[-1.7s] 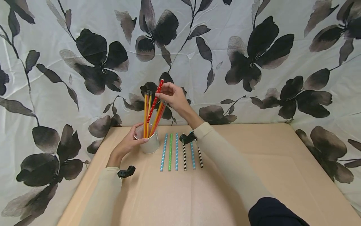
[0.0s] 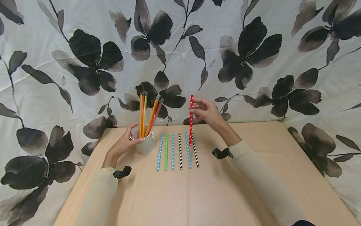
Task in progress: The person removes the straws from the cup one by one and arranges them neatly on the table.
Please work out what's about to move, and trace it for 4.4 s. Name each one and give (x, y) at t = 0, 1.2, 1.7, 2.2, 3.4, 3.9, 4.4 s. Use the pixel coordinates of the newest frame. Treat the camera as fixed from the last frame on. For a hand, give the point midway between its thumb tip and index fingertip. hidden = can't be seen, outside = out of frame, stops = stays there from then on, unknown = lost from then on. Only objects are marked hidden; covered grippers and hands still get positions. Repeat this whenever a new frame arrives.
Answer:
red polka-dot paper straw: (191, 121) (208, 137) (207, 139) (204, 144) (204, 140) stops
right hand: (190, 106) (199, 127) (199, 128) (198, 134) (191, 127) (178, 125) (164, 125)

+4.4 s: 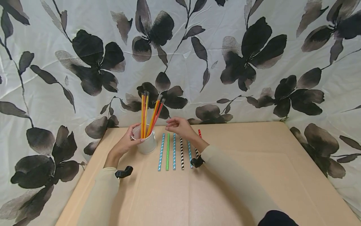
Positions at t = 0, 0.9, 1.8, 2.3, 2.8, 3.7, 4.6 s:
plain red straw: (156, 118) (156, 118) (158, 116) (163, 111) (177, 106) (207, 121) (227, 146)
right hand: (165, 126) (152, 124) (155, 118) (163, 107) (177, 101) (204, 113) (227, 136)

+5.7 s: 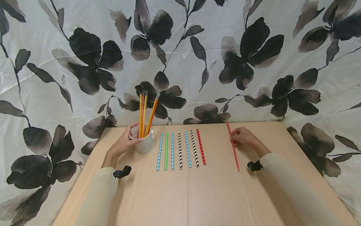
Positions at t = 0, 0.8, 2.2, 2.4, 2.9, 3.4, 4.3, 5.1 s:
plain red straw: (233, 146) (233, 148) (239, 152) stops
right hand: (231, 138) (229, 137) (213, 127) (205, 127) (184, 124) (167, 122) (151, 120) (151, 122)

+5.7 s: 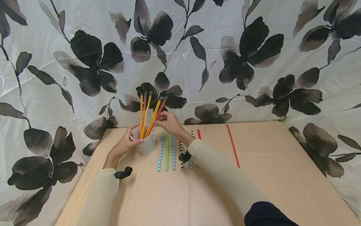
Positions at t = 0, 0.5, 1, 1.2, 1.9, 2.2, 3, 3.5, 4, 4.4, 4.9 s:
plain red straw: (157, 116) (159, 115) (159, 114) (160, 113) (172, 109) (179, 111) (200, 119) (218, 124) (230, 131) (238, 137) (242, 143)
right hand: (154, 121) (157, 117) (157, 112) (159, 110) (172, 101) (177, 104) (198, 110) (213, 114) (227, 122) (236, 127) (239, 133)

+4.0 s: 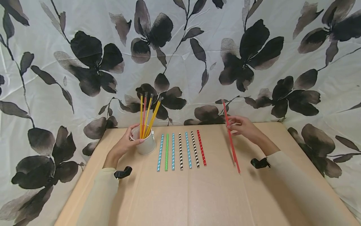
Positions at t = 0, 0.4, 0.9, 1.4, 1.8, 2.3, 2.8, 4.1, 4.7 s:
plain red straw: (229, 131) (237, 138) (241, 144) (241, 147) (241, 148) (241, 147) (244, 144) stops
right hand: (227, 123) (235, 128) (238, 133) (238, 138) (239, 138) (239, 138) (239, 132) (202, 127) (180, 126)

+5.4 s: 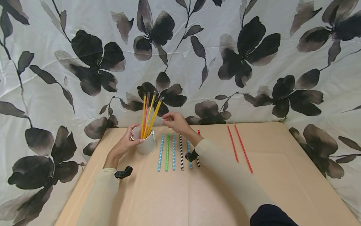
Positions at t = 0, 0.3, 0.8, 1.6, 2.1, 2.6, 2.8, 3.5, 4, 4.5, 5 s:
yellow straw: (154, 118) (154, 118) (156, 116) (163, 110) (172, 102) (185, 101) (191, 103) (211, 111) (225, 119) (239, 126) (249, 133)
right hand: (161, 121) (154, 119) (154, 120) (162, 107) (172, 98) (185, 97) (190, 97) (208, 103) (222, 109) (235, 115) (245, 124)

